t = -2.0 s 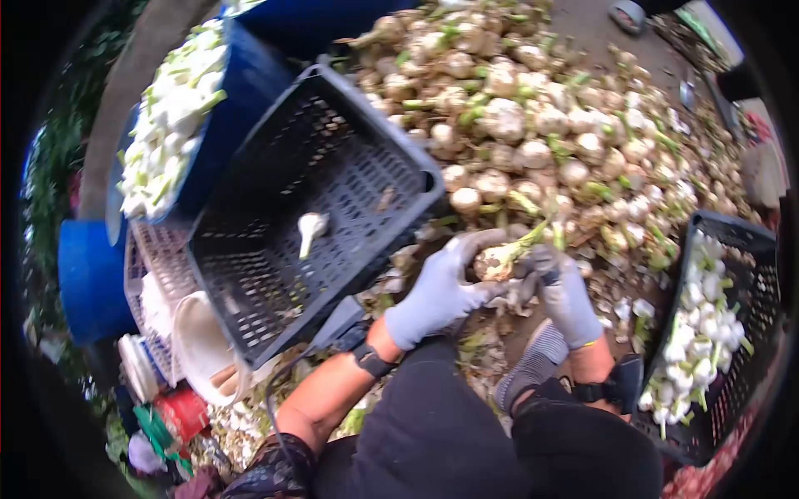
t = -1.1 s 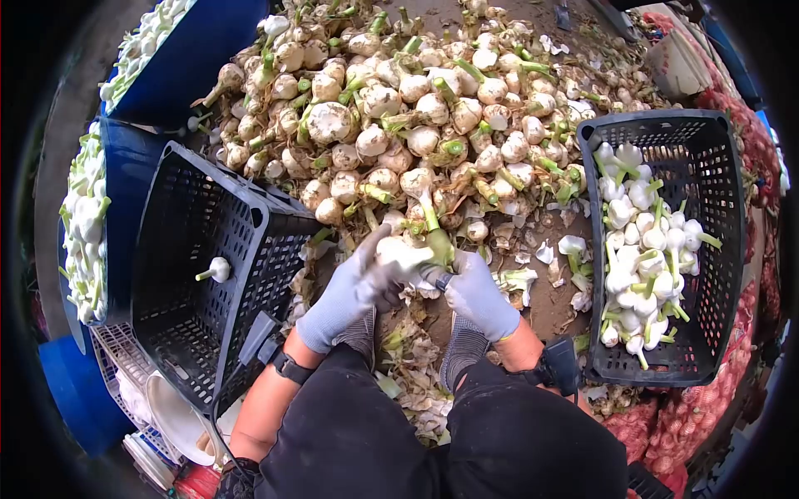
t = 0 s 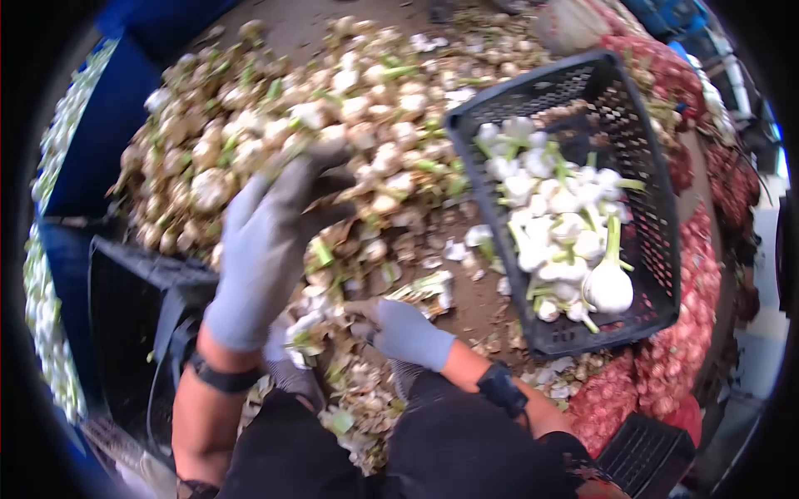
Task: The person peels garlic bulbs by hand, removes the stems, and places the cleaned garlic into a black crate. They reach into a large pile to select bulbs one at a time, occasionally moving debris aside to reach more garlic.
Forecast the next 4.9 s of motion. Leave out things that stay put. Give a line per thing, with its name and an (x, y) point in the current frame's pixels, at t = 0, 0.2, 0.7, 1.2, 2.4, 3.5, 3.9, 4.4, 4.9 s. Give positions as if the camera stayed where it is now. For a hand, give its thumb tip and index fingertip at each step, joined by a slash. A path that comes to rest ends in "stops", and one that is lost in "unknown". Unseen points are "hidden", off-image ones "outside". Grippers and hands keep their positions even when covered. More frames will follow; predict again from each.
small garlic bulb with green stem: hidden hidden (329, 263) (324, 272) (327, 297) hidden hidden hidden hidden
garlic bulb with green stem: hidden hidden hidden hidden hidden hidden hidden (329, 272) (313, 287)
small knife: hidden hidden hidden hidden hidden hidden hidden (359, 267) (348, 286)
left hand: (319, 195)/(345, 180) (333, 344)/(349, 329) (342, 281)/(333, 250) (340, 292)/(324, 262) (338, 310)/(331, 280) (309, 204)/(322, 148) (324, 248)/(324, 234) (340, 293)/(333, 251) (324, 305)/(317, 264)
right hand: (362, 326)/(353, 302) (376, 262)/(371, 239) (381, 274)/(371, 238) (347, 277)/(335, 271) (362, 299)/(350, 289) (398, 321)/(362, 293) (393, 208)/(367, 177) (338, 255)/(336, 267) (332, 283)/(329, 281)

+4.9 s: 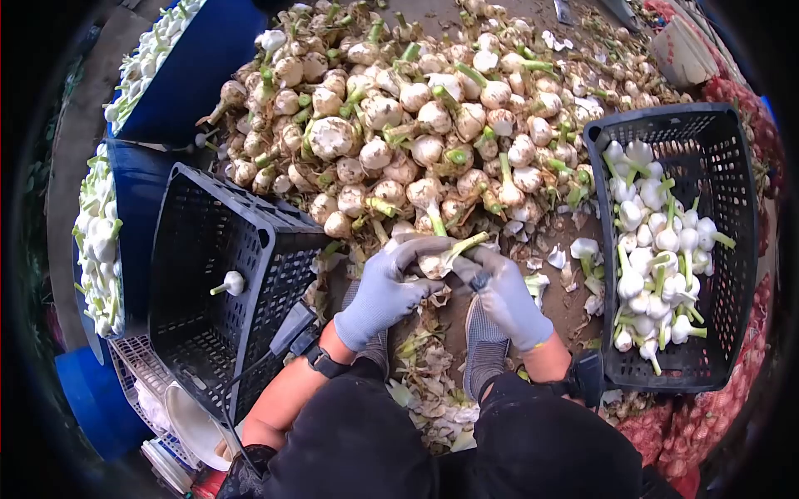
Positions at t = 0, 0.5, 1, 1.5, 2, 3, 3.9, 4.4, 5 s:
garlic bulb with green stem: (433, 263) (416, 248) (431, 260) (428, 269) (425, 257) (445, 280) (459, 262) hidden hidden
garlic bulb with green stem: (509, 193) (509, 193) (509, 193) (509, 193) (509, 193) (509, 193) (509, 193) (522, 198) (473, 268)
small knife: (468, 271) (473, 276) (462, 273) (463, 282) (445, 283) hidden hidden hidden (494, 269)
left hand: (440, 284)/(446, 242) (409, 237)/(433, 234) (443, 278)/(437, 233) (450, 286)/(450, 248) (445, 274)/(420, 232) (454, 299)/(451, 257) (465, 258)/(461, 236) (544, 124)/(520, 89) (481, 289)/(486, 245)
right hand: (455, 264)/(448, 260) (470, 273)/(464, 248) (453, 267)/(450, 257) (453, 275)/(444, 258) (435, 275)/(445, 252) (472, 285)/(466, 269) (468, 293)/(465, 287) (514, 214)/(506, 189) (486, 256)/(475, 255)

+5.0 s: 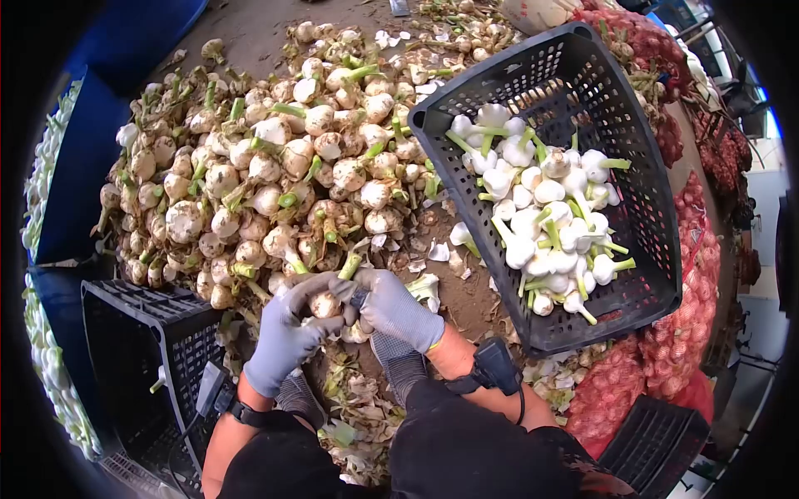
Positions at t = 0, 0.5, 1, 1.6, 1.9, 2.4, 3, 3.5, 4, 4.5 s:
garlic bulb with green stem: (325, 304) (303, 302) (292, 309) hidden hidden hidden hidden hidden hidden hidden
garlic bulb with green stem: hidden hidden hidden hidden (392, 190) (303, 279) (290, 288) (297, 312) (276, 286) hidden
small knife: (351, 296) (354, 305) (343, 318) (341, 301) (340, 291) (338, 275) (344, 298) (341, 321) hidden hidden
left hand: (342, 321)/(330, 278) (279, 288)/(316, 273) (298, 295)/(293, 270) (217, 156)/(245, 101) (302, 262)/(299, 238) (325, 307)/(295, 258) (250, 285)/(303, 271) (281, 290)/(288, 282) (246, 272)/(269, 256) (287, 240)/(295, 220)
right hand: (336, 288)/(330, 289) (350, 299)/(342, 289) (336, 318)/(329, 318) (352, 310)/(338, 289) (405, 196)/(385, 175) (321, 262)/(321, 272) (359, 288)/(341, 272) (335, 318)/(326, 313) (363, 382)/(344, 384) (390, 208)/(378, 184)

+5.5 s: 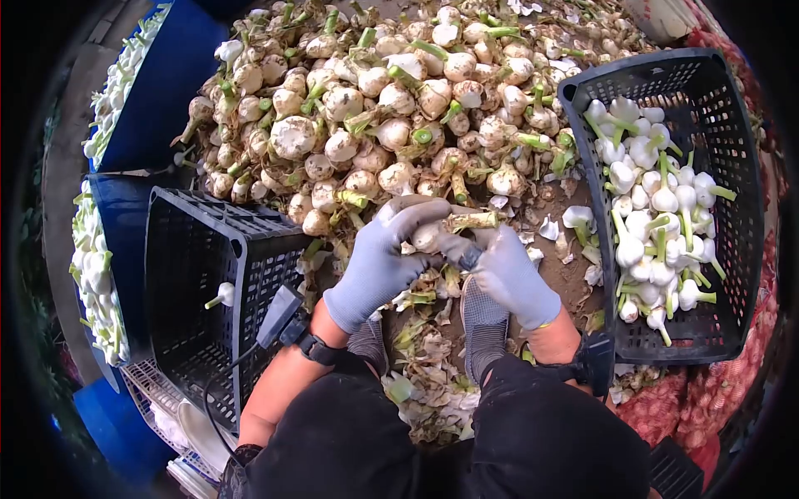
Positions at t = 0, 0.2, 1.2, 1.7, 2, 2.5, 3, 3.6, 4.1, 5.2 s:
garlic bulb with long stem: (431, 235) (429, 242) (402, 234) hidden hidden hidden hidden hidden hidden hidden
garlic bulb with pale stem: hidden hidden hidden hidden hidden hidden (381, 257) (377, 259) (383, 261) (392, 278)
small knife: (463, 253) (472, 249) hidden hidden hidden hidden (423, 248) (424, 269) (426, 269) (441, 281)
left hand: (441, 263)/(441, 208) (435, 262)/(443, 216) (393, 206)/(425, 202) (480, 156)/(478, 130) (468, 300)/(468, 295) (413, 362)/(416, 361) (393, 273)/(381, 230) (394, 279)/(374, 236) (356, 251)/(389, 235) (403, 295)/(408, 256)
right hand: (450, 240)/(438, 245) (466, 244)/(453, 243) (472, 303)/(455, 292) (440, 318)/(435, 281) (438, 304)/(421, 266) (435, 315)/(426, 308) (405, 238)/(397, 236) (406, 255)/(400, 258) (424, 248)/(422, 237) (461, 251)/(453, 231)

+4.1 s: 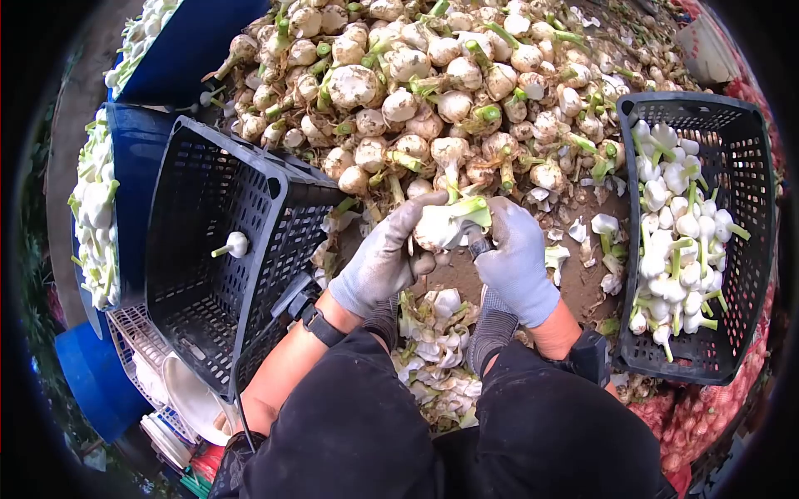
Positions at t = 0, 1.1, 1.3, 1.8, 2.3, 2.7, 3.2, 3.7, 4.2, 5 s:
garlic bulb with pale stem: (437, 227) (445, 246) (444, 245) (420, 206) hidden hidden hidden hidden hidden hidden
garlic bulb with thick stem: hidden hidden hidden hidden (504, 148) (481, 192) (455, 203) (427, 226) (418, 272) hidden
small knife: (477, 243) (488, 258) (490, 260) (508, 242) (527, 222) (542, 205) (501, 225) (467, 263) hidden hidden
left hand: (418, 210)/(447, 202) (457, 265)/(461, 227) (464, 266)/(447, 191) (394, 193)/(424, 176) (454, 180)/(455, 159) (498, 230)/(494, 160) (471, 220)/(464, 167) (415, 208)/(424, 197) (419, 238)/(437, 251) (425, 216)/(416, 161)
right hand: (479, 221)/(478, 210) (507, 233)/(501, 211) (476, 255)/(464, 239) (520, 256)/(517, 239) (524, 175)/(516, 154) (521, 201)/(505, 188) (483, 208)/(478, 217) (450, 253)/(442, 240) (487, 256)/(478, 253) (477, 191)/(465, 164)

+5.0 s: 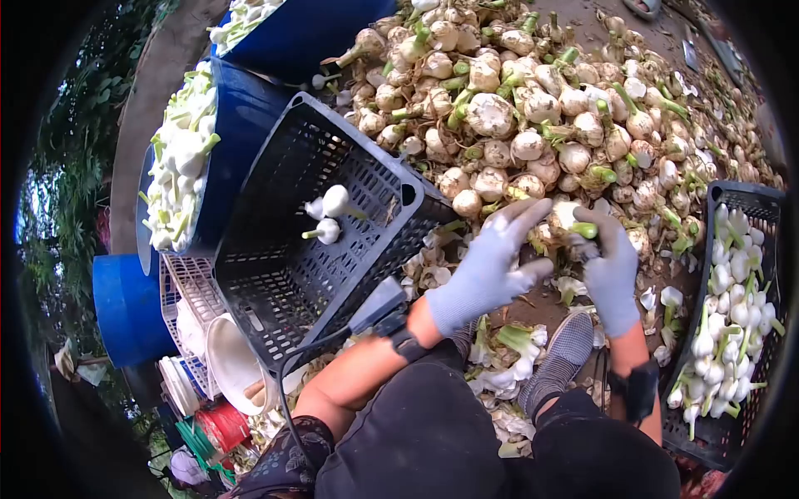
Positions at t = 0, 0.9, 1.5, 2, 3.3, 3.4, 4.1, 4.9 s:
garlic bulb with thick stem: (561, 223) (542, 258) (521, 278) (519, 274) hidden hidden hidden hidden
dirt-streaked garlic bulb: (598, 232) (598, 232) (598, 232) (598, 232) (546, 271) (545, 266) (547, 263) (541, 270)
small knife: hidden (576, 292) (569, 302) (562, 311) (580, 278) (581, 280) (585, 287) (566, 314)
left hand: (542, 259)/(548, 208) (537, 264)/(542, 236) (544, 276)/(537, 276) (500, 228)/(539, 245) (552, 296)/(555, 244) (554, 290)/(554, 241) (564, 285)/(551, 234) (553, 263)/(550, 246)
right hand: (583, 245)/(581, 219) (573, 270)/(571, 260) (569, 285)/(570, 272) (546, 295)/(559, 251) (572, 262)/(557, 267) (572, 264)/(558, 270) (577, 272)/(562, 276) (559, 306)/(553, 288)

